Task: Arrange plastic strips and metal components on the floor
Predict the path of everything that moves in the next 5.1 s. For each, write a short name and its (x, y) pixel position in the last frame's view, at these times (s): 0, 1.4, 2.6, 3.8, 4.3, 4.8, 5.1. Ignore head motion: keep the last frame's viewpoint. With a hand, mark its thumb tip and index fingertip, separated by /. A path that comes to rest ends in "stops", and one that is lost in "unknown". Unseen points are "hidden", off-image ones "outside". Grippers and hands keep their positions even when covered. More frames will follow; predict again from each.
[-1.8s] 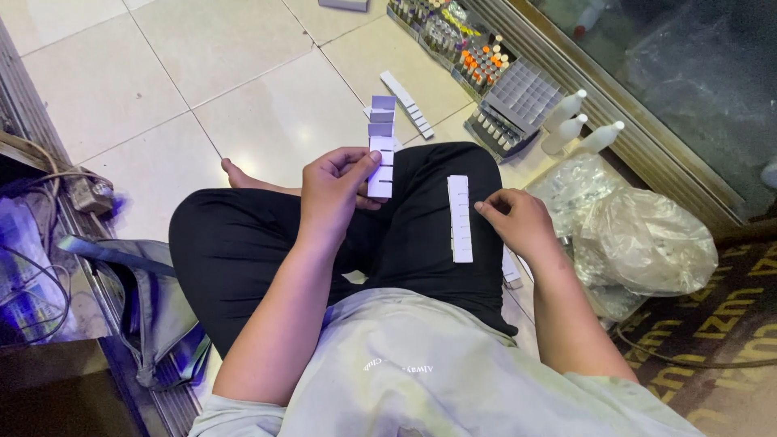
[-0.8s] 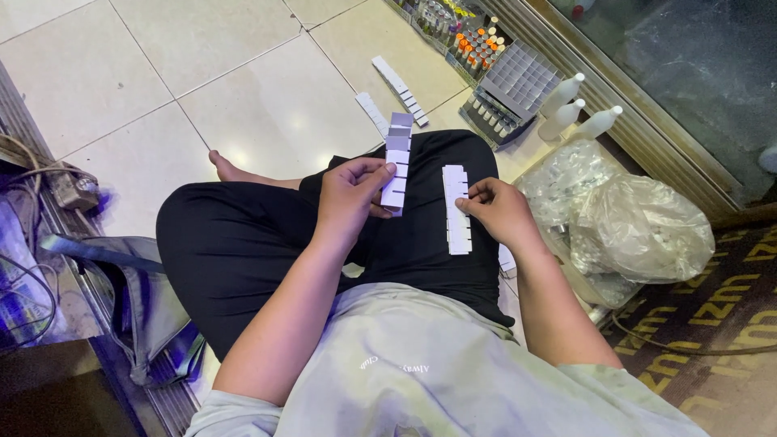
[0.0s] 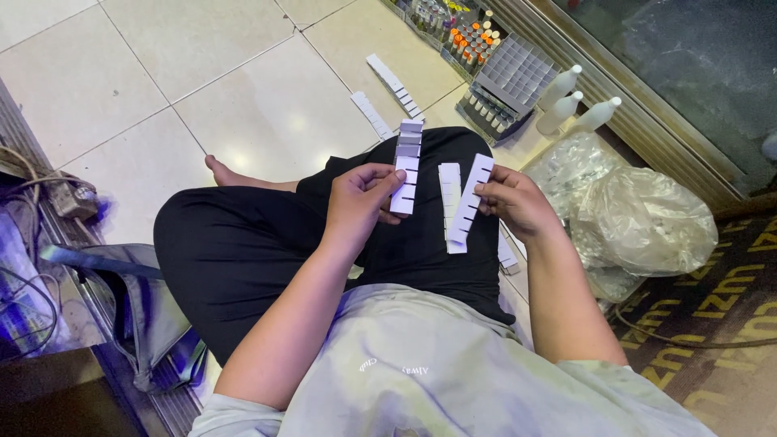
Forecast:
interlocked slotted strip assembly: (407, 166) (393, 159) (373, 154) (365, 145) (360, 144) (356, 143) (352, 141)
white slotted strip: (470, 199) (465, 177) (464, 118) (458, 88) (447, 70) (404, 136) (392, 145)
left hand: (401, 173)/(401, 173) (390, 167)/(390, 166) (373, 163)/(368, 159) (367, 159)/(358, 149) (361, 159)/(352, 149) (356, 156)/(348, 146) (354, 155)/(346, 142)
right hand: (472, 189)/(472, 178) (489, 176)/(490, 172) (470, 143)/(469, 136) (454, 117)/(458, 105) (448, 94)/(444, 87) (407, 154)/(406, 145) (399, 159)/(394, 152)

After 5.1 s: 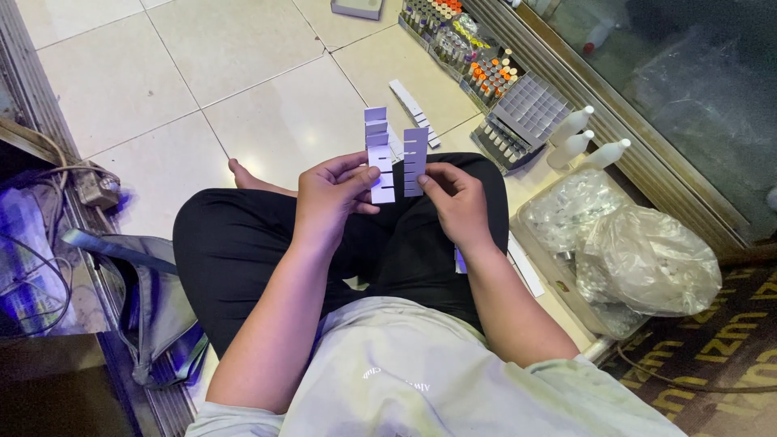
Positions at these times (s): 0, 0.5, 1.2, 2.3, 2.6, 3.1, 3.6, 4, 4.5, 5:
white slotted strip: (414, 163) (404, 167) (397, 173) (396, 175) (395, 175) (394, 176) (392, 177) (389, 178) stops
right hand: (420, 177)/(416, 170) (412, 182)/(407, 176) (402, 187)/(399, 181) (402, 188)/(397, 183) (402, 189)/(397, 184) (398, 188)/(393, 185) (395, 190)/(390, 186) stops

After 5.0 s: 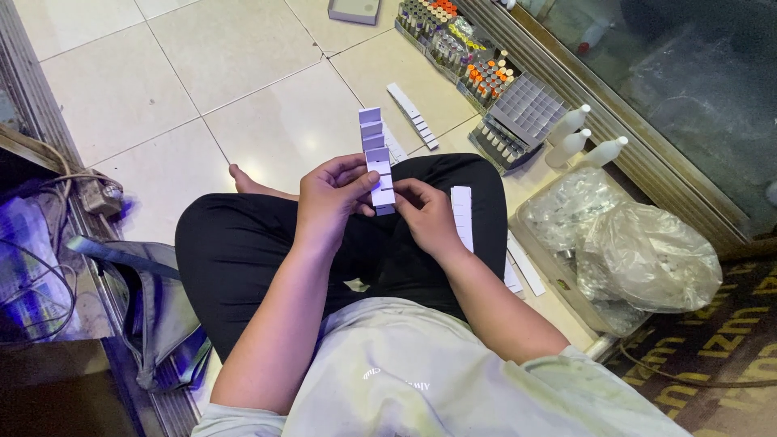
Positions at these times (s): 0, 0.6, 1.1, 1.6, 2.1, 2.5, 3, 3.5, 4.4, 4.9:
right hand: (392, 194)/(383, 188) (388, 195)/(381, 191) (386, 197)/(379, 192) (385, 199)/(379, 194) (385, 203)/(378, 194) (384, 207)/(381, 196) (424, 193)/(419, 186) (480, 190)/(479, 187) (457, 221)/(479, 230) (462, 229)/(480, 236)

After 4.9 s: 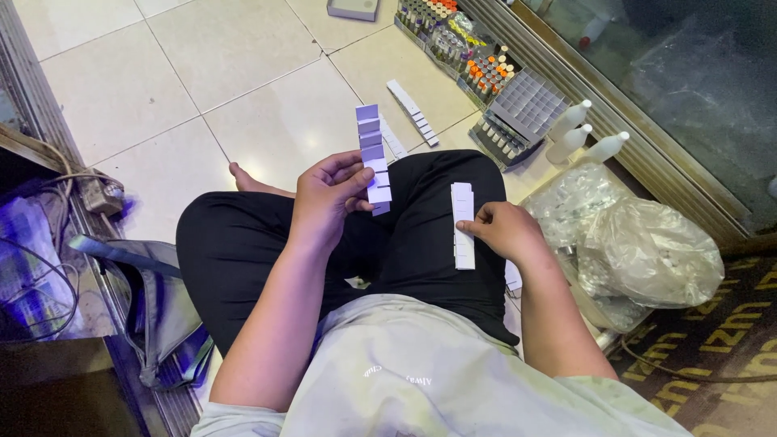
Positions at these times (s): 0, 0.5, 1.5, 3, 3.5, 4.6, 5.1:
white slotted strip: (464, 226) (479, 221) (475, 159) (452, 147) (421, 162) (399, 186) (396, 188)
right hand: (462, 226)/(480, 233) (479, 213)/(486, 219) (481, 149)/(476, 153) (454, 138)/(454, 138) (423, 157)/(422, 158) (402, 180)/(399, 180) (399, 181)/(395, 182)

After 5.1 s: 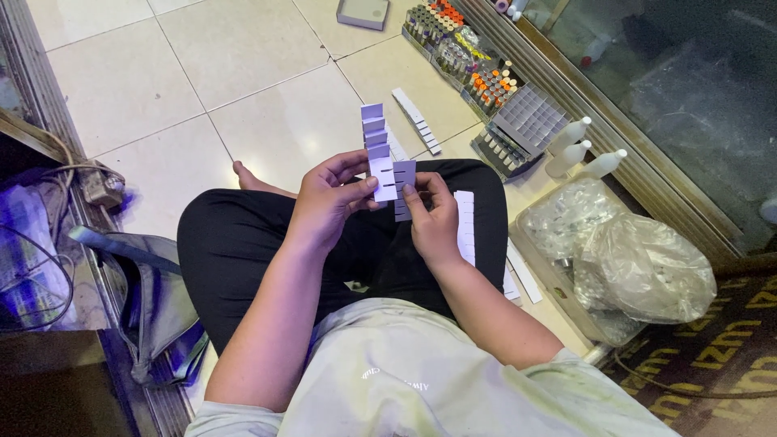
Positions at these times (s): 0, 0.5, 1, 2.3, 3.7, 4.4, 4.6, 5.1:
white slotted strip: (404, 191) (404, 190) (402, 190) (397, 191) (391, 192) stops
right hand: (406, 185)/(403, 186) (407, 185)/(404, 186) (405, 185)/(400, 186) (399, 186)/(393, 186) (395, 191)/(389, 189) stops

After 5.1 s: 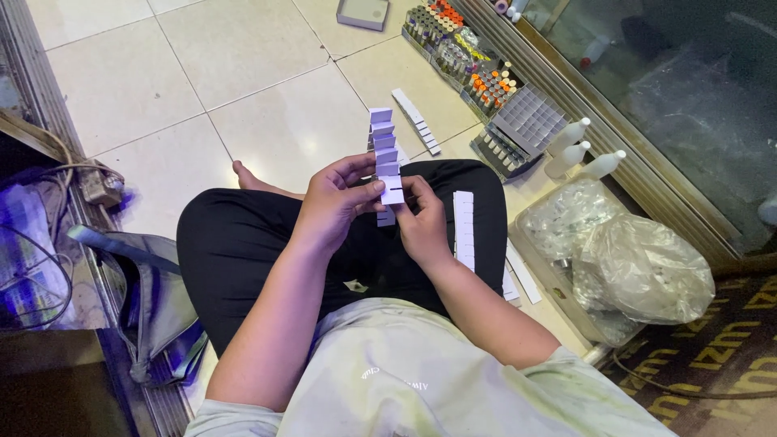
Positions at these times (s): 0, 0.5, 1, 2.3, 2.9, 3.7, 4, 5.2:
interlocked slotted strip assembly: (385, 157) (381, 156) (381, 155) (413, 177) (413, 174) (401, 163) (398, 163) (384, 157)
white slotted strip: (464, 228) (464, 228) (464, 228) (471, 226) (484, 206) (498, 152) (488, 155) (441, 183)
left hand: (386, 183)/(379, 157) (384, 181)/(376, 155) (381, 180)/(375, 153) (410, 200)/(405, 175) (411, 199)/(406, 174) (399, 191)/(394, 165) (395, 192)/(390, 164) (381, 181)/(376, 156)
right hand: (390, 193)/(386, 191) (387, 195)/(387, 192) (437, 196)/(440, 201) (465, 209)/(480, 189) (493, 190)/(496, 178) (500, 180)/(505, 171) (484, 186)/(485, 175) (433, 206)/(437, 197)

